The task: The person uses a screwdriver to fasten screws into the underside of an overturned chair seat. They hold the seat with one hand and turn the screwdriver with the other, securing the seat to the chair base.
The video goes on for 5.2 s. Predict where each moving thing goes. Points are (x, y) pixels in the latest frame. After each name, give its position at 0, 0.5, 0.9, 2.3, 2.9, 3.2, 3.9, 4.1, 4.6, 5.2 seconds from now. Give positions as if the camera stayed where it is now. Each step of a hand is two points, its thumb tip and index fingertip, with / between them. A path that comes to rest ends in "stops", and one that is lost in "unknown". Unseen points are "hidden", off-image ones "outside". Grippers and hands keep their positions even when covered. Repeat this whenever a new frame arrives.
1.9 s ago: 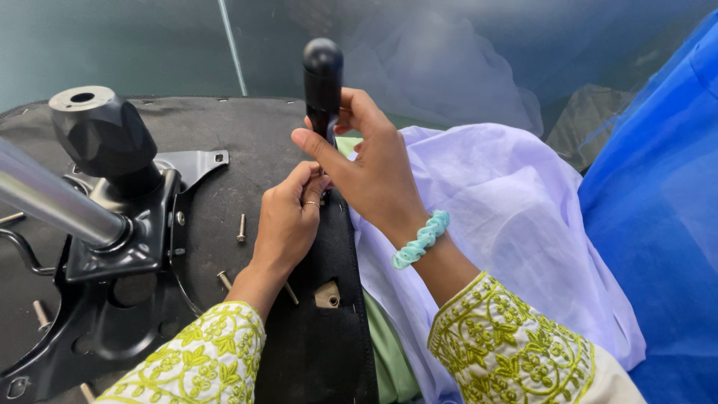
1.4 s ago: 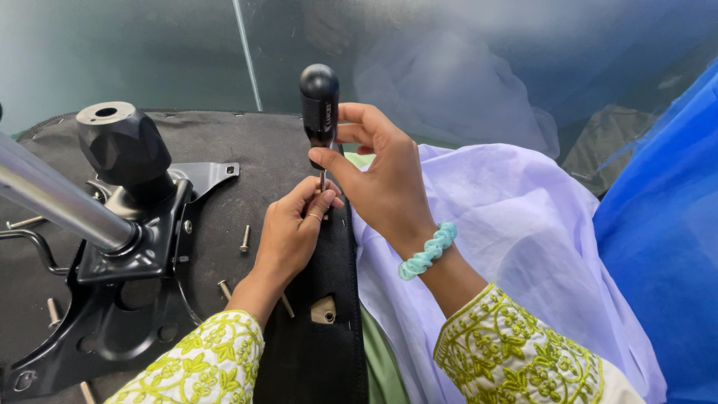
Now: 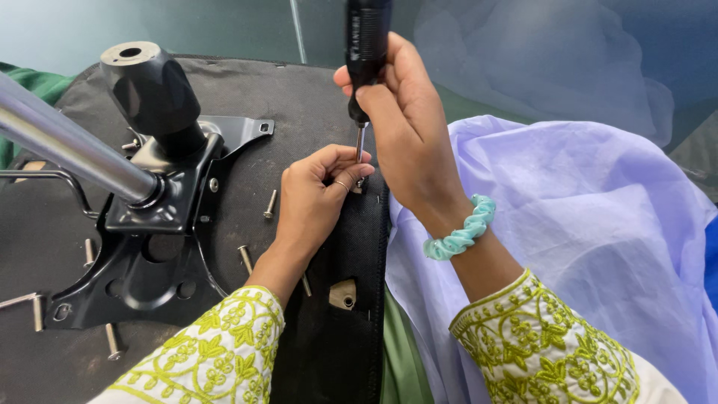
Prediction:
black-handled screwdriver: (365, 70) (362, 67) (343, 85) (330, 83) (368, 68) (360, 62) (350, 56) (373, 64) (388, 69) (388, 84)
left hand: (367, 166)/(368, 157) (362, 167)/(364, 141) (364, 169)/(364, 162) (367, 159)/(354, 161) (369, 157)/(370, 159) (365, 157)/(369, 142) (366, 155)/(364, 154) (370, 159)/(364, 159) (364, 170)/(357, 166) (363, 176)/(358, 168)
right hand: (362, 84)/(355, 40) (341, 94)/(374, 15) (322, 130)/(334, 46) (327, 128)/(325, 71) (337, 110)/(344, 46) (344, 94)/(346, 22) (353, 76)/(358, 36) (333, 102)/(352, 54) (349, 99)/(364, 52) (341, 89)/(372, 73)

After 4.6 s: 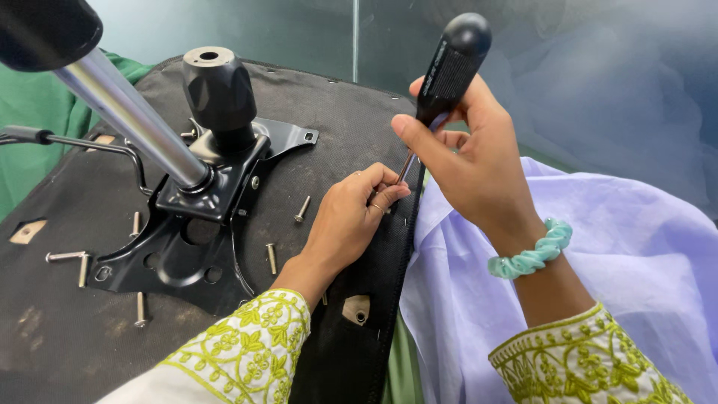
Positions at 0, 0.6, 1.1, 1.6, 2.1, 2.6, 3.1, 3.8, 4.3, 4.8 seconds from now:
black-handled screwdriver: (438, 101) (436, 114) (407, 105) (400, 120) (419, 132) (401, 124) (395, 114) (378, 111) (404, 109) (406, 108)
left hand: (404, 189)/(396, 185) (401, 195)/(397, 187) (386, 181)/(405, 176) (387, 184)/(389, 181) (389, 188)/(395, 178) (386, 190)/(388, 180) (364, 187)/(374, 178) (382, 191)/(386, 176) (380, 191)/(389, 174) (386, 188)/(385, 175)
right hand: (400, 124)/(418, 85) (395, 115)/(422, 103) (376, 124)/(429, 91) (381, 137)/(425, 99) (379, 140)/(424, 115) (370, 140)/(404, 113) (377, 148)/(417, 73) (354, 144)/(387, 101) (376, 134)/(411, 94) (369, 132)/(404, 110)

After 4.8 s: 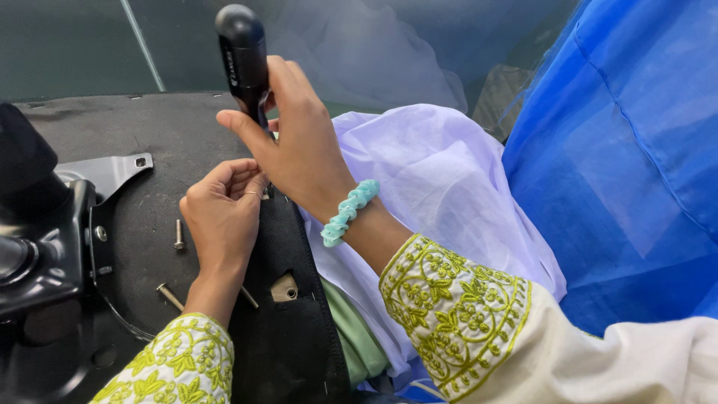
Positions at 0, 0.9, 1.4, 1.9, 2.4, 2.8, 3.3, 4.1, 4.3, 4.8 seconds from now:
black-handled screwdriver: (249, 85) (242, 84) (227, 88) (236, 91) (228, 78) (256, 87) (240, 83) (255, 88) (251, 86) (264, 83)
right hand: (223, 116)/(248, 88) (224, 109)/(235, 82) (200, 120)/(222, 47) (207, 112)/(234, 96) (221, 110)/(239, 60) (227, 108)/(261, 85) (234, 109)/(256, 42) (237, 112)/(255, 78) (224, 101)/(248, 76) (242, 105)/(258, 64)

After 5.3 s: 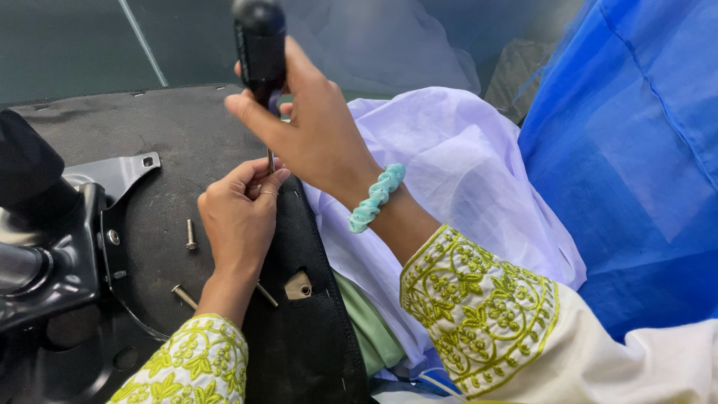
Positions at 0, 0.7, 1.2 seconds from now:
black-handled screwdriver: (264, 74) (259, 66) (234, 67)
right hand: (230, 103)/(246, 62) (228, 94)/(246, 37) (214, 100)/(225, 43)

